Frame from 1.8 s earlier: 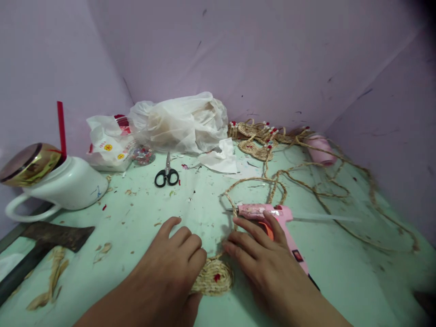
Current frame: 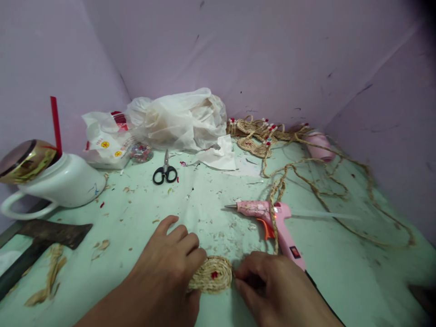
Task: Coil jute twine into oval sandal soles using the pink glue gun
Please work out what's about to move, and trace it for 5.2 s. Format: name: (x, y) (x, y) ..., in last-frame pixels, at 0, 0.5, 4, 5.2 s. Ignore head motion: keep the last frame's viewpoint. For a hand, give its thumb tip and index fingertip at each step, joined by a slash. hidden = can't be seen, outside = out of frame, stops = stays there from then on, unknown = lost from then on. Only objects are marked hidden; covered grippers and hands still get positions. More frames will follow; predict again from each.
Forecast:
left hand: (194, 284)/(202, 272) (197, 288)/(203, 276) (201, 287)/(205, 276) (205, 290)/(214, 278)
right hand: (249, 283)/(237, 294) (234, 267)/(237, 280) (228, 286)/(226, 273) (228, 289)/(223, 260)

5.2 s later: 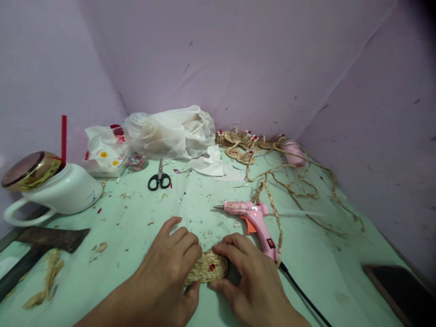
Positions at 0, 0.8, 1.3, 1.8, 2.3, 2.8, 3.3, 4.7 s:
oval coiled jute twine sole: (206, 268) (204, 258) (207, 265) (173, 241) (176, 239) (181, 243) (186, 243) (182, 242)
pink hot glue gun: (252, 213) (252, 213) (252, 213) (252, 214) (272, 224) (267, 235) (263, 236) (263, 236)
left hand: (195, 279)/(203, 268) (196, 268)/(203, 256) (208, 272)/(203, 247) (178, 225)/(175, 217) (189, 235)/(184, 231) (193, 242)/(191, 237) (194, 246)/(193, 240) (193, 243)/(192, 236)
right hand: (215, 279)/(211, 253) (220, 268)/(218, 231) (221, 276)/(213, 226) (255, 224)/(261, 223) (263, 241)/(258, 242) (269, 250)/(252, 258) (264, 251)/(248, 259) (264, 251)/(251, 259)

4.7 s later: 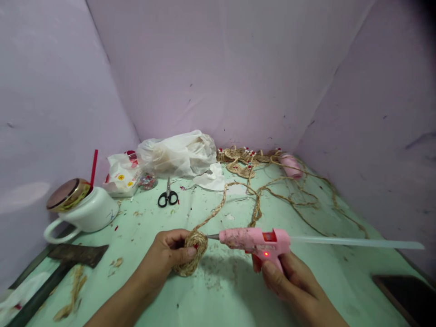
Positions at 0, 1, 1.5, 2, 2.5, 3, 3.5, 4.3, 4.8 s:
oval coiled jute twine sole: (191, 253) (191, 255) (191, 256) (190, 254) (188, 252) (186, 256) (185, 265) (185, 257) (187, 258)
pink hot glue gun: (262, 244) (260, 246) (260, 246) (256, 249) (252, 252) (252, 231) stops
left hand: (201, 252)/(200, 248) (200, 248)/(199, 243) (200, 249)/(197, 244) (198, 245)/(196, 239) (196, 243)/(194, 237) (194, 245)/(193, 242) (194, 253)/(196, 250) (197, 247)/(195, 245) unknown
right hand: (263, 257)/(254, 268) (259, 260)/(257, 273) (259, 260)/(257, 275) (256, 264)/(241, 257) (253, 265)/(235, 255) (255, 238)/(265, 257) (214, 195)/(203, 186) (223, 232)/(218, 241) (218, 256)/(212, 264)

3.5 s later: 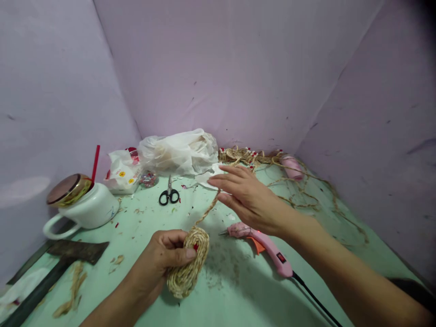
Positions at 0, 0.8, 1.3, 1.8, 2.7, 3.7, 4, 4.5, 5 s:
oval coiled jute twine sole: (189, 263) (189, 256) (190, 256) (191, 257) (207, 281) hidden hidden hidden (209, 278)
right hand: (219, 194)/(207, 185) (226, 232)/(221, 241) (221, 255)/(215, 264) (218, 263)/(207, 267) (218, 271)/(208, 266) unknown

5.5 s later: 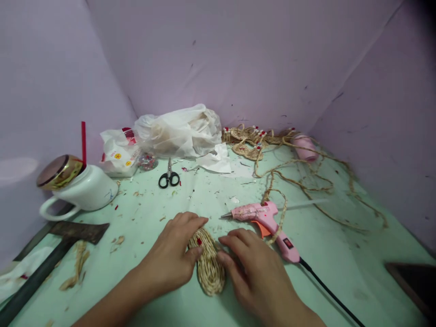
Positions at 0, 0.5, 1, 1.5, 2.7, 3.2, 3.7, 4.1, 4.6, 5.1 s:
oval coiled jute twine sole: (208, 262) (207, 269) (207, 258) (190, 209) (205, 233) (208, 237) (208, 236) (209, 236) (208, 235) (206, 231)
pink hot glue gun: (262, 215) (262, 215) (262, 215) (262, 216) (277, 228) (264, 231) (260, 230) (261, 229) (267, 229) (276, 226)
left hand: (198, 244)/(209, 223) (205, 248)/(209, 225) (203, 259)/(205, 239) (184, 216)/(184, 206) (197, 235)/(189, 202) (200, 239)/(192, 206) (201, 240)/(192, 205) (200, 238)/(191, 206) (200, 237)/(190, 205) (198, 231)/(187, 201)
right hand: (223, 256)/(216, 248) (211, 292)/(214, 240) (237, 261)/(229, 229) (258, 231)/(271, 233) (270, 246)/(264, 236) (259, 248)/(254, 240) (255, 248)/(251, 242) (256, 248)/(254, 245) (262, 245)/(258, 240) (270, 242)/(269, 240)

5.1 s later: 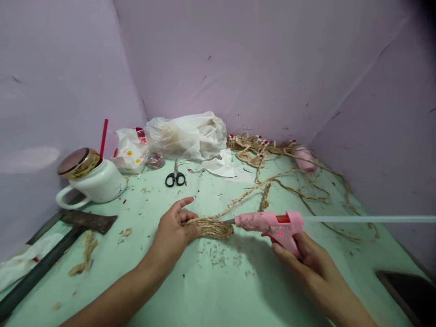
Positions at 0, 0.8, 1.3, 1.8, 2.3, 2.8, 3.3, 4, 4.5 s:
oval coiled jute twine sole: (211, 228) (211, 243) (211, 245) (214, 250) (217, 251) stops
pink hot glue gun: (277, 226) (284, 231) (278, 225) (270, 218) stops
left hand: (205, 227)/(193, 200) (206, 237)/(199, 210) (197, 247)/(200, 213) (188, 256)/(201, 227) (190, 257)/(201, 254) (190, 258)/(201, 253) (189, 258)/(201, 256) (188, 264)/(203, 255) (197, 253)/(206, 248)
right hand: (271, 241)/(270, 240) (285, 247)/(287, 255) (240, 221)/(222, 213) (227, 223)/(219, 235) (244, 246)/(222, 245) (235, 233)/(238, 248) (238, 234)/(230, 242) (246, 248)/(226, 249) (239, 240)/(229, 248)

